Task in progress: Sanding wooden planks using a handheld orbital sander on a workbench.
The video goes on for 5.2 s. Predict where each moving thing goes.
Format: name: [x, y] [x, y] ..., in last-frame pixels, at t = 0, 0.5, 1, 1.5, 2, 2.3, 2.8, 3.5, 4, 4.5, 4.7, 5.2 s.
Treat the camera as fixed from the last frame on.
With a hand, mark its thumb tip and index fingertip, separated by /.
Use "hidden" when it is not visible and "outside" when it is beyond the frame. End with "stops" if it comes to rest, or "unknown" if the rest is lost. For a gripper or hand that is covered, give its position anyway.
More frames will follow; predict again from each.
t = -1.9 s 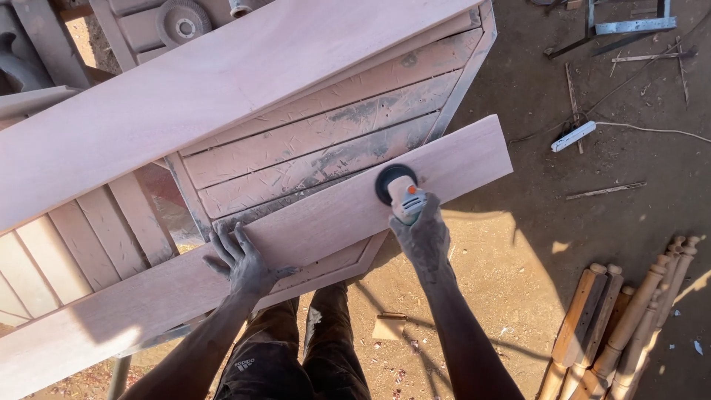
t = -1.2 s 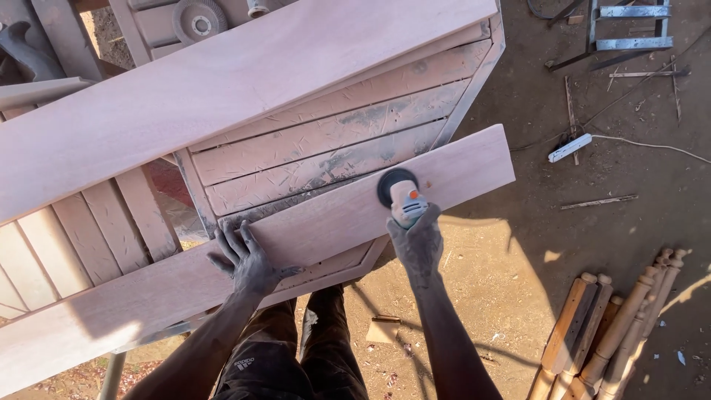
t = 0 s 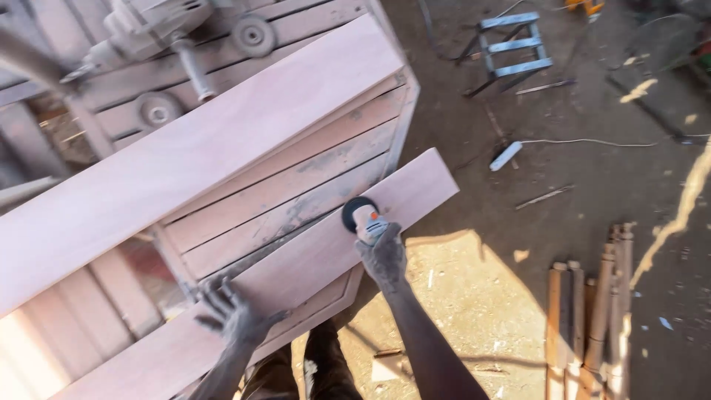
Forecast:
handheld sander with black disc: [370, 226] [378, 231] [358, 260] [347, 272] [396, 251] [368, 269] [355, 271] [343, 247] [332, 241] [316, 258] [326, 242] [300, 274]
narrow pale wooden plank with a small knot: [228, 313] [222, 323] [225, 323] [227, 321] [226, 321] [228, 321] [226, 322] [227, 327] [237, 311] [250, 304] stops
left hand: [290, 313]/[219, 278] [287, 318]/[221, 286] [286, 319]/[223, 286] [288, 318]/[224, 286] [289, 318]/[223, 286] [291, 316]/[224, 286] [285, 318]/[219, 287] outside/[131, 356] [198, 383]/[163, 327] [231, 368]/[176, 314] [239, 352]/[172, 314] [240, 350]/[172, 313]
right hand: [351, 247]/[384, 230] [364, 252]/[391, 232] [355, 277]/[374, 257] [350, 283]/[371, 262] [387, 265]/[412, 254] [362, 287]/[384, 266] [347, 287]/[371, 265] [328, 269]/[355, 248] [322, 262]/[350, 233] [316, 271]/[337, 247] [324, 260]/[342, 232] [300, 288]/[321, 259]

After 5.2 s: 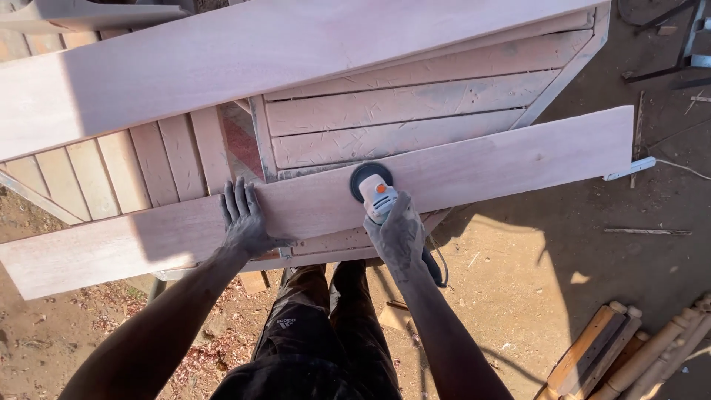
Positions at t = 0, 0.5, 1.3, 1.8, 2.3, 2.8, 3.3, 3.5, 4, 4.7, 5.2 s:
handheld sander with black disc: [379, 199] [445, 173] [421, 198] [460, 189] [415, 193] [397, 211] [461, 203] [403, 220] [465, 211] [480, 219] [457, 227]
right hand: [374, 212]/[406, 193] [418, 189]/[457, 182] [404, 213]/[442, 204] [431, 203]/[469, 198] [397, 212]/[432, 194] [387, 224]/[422, 211] [434, 215]/[473, 215] [392, 234]/[426, 222] [437, 223]/[475, 222] [452, 231]/[487, 229] [436, 240]/[471, 232]

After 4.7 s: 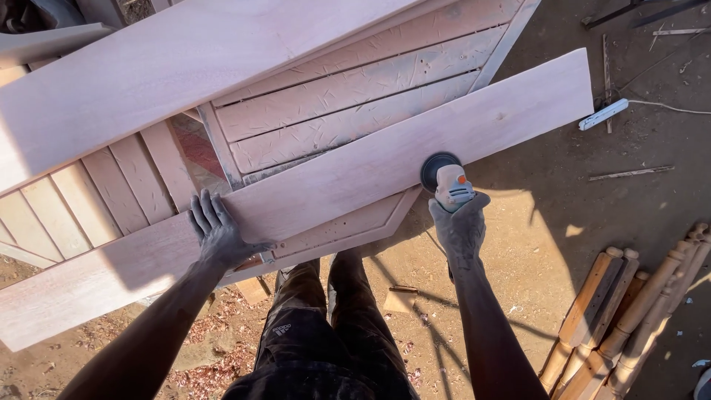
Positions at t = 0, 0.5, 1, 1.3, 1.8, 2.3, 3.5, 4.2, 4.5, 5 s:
handheld sander with black disc: [453, 188] [433, 200] [384, 199] [361, 197] [376, 200] [419, 198] [381, 180] [400, 171] [365, 176] [445, 144]
narrow pale wooden plank with a small knot: [282, 206] [282, 207] [285, 204] [282, 209] [269, 213] [266, 213] [265, 210] [268, 209] stops
right hand: [427, 205]/[462, 197] [414, 217]/[447, 203] [372, 217]/[403, 200] [353, 218]/[383, 189] [364, 216]/[399, 203] [393, 212]/[432, 207] [358, 200]/[394, 182] [375, 190]/[411, 174] [352, 192]/[387, 178] [416, 161]/[458, 151]

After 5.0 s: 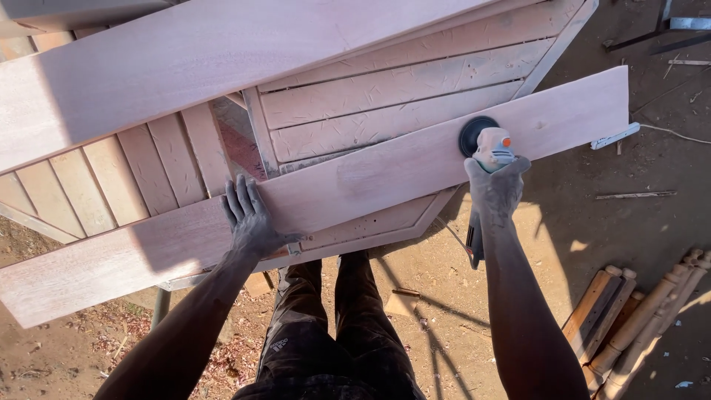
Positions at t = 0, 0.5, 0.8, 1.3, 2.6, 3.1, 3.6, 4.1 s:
handheld sander with black disc: [493, 150] [403, 181] [492, 142] [434, 171] [468, 190] [458, 176] [588, 122] [538, 163]
narrow pale wooden plank with a small knot: [308, 197] [310, 199] [310, 200] [324, 196] [315, 199] [313, 202] [308, 205] [307, 204]
right hand: [463, 164]/[505, 158] [401, 196]/[432, 171] [468, 163]/[505, 144] [422, 188]/[456, 169] [449, 206]/[482, 192] [456, 191]/[486, 173] [563, 139]/[605, 130] [524, 176]/[562, 167]

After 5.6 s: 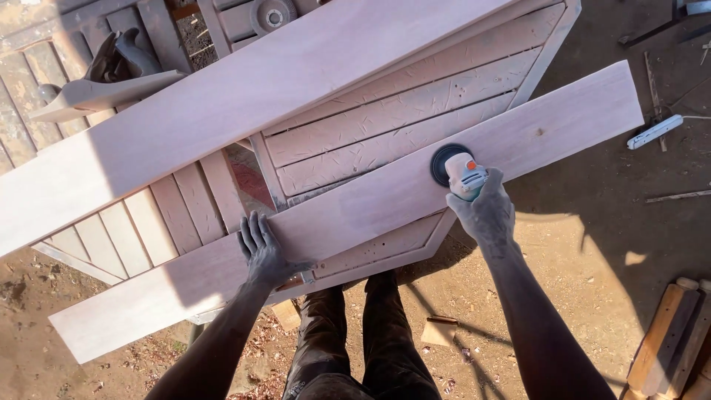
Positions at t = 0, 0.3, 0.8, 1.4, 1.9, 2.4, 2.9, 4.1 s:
handheld sander with black disc: [465, 176] [384, 207] [321, 236] [282, 252] [337, 223] [365, 214] [445, 179] [406, 182]
narrow pale wooden plank with a small knot: [330, 222] [319, 225] [307, 232] [325, 228] [338, 222] [359, 214] [369, 206] [379, 204]
left hand: [314, 268]/[262, 216] [269, 269]/[215, 228] [102, 341]/[54, 343] [113, 339]/[85, 338] [158, 305]/[118, 323] [164, 301]/[123, 321] stops
right hand: [449, 195]/[484, 174] [372, 229]/[402, 203] [305, 257]/[343, 242] [269, 276]/[302, 259] [322, 244]/[356, 227] [354, 231]/[390, 217] [420, 201]/[462, 193] [389, 208]/[423, 192]

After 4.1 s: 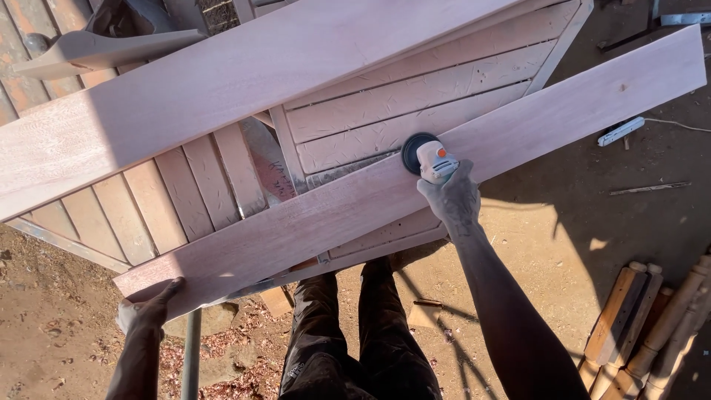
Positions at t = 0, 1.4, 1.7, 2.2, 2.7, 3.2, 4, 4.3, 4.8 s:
handheld sander with black disc: [437, 162] [427, 193] [462, 190] [477, 174] [419, 195] [429, 214] [388, 231] [451, 203] [348, 234]
narrow pale wooden plank with a small knot: [393, 187] [396, 190] [398, 185] [412, 180] [413, 185] [413, 183] [405, 178] stops
right hand: [419, 187]/[453, 172] [415, 211]/[444, 197] [441, 209]/[475, 203] [453, 194]/[490, 185] [409, 213]/[438, 198] [419, 230]/[451, 218] [383, 246]/[411, 231] [425, 222]/[459, 216] [346, 252]/[370, 231]

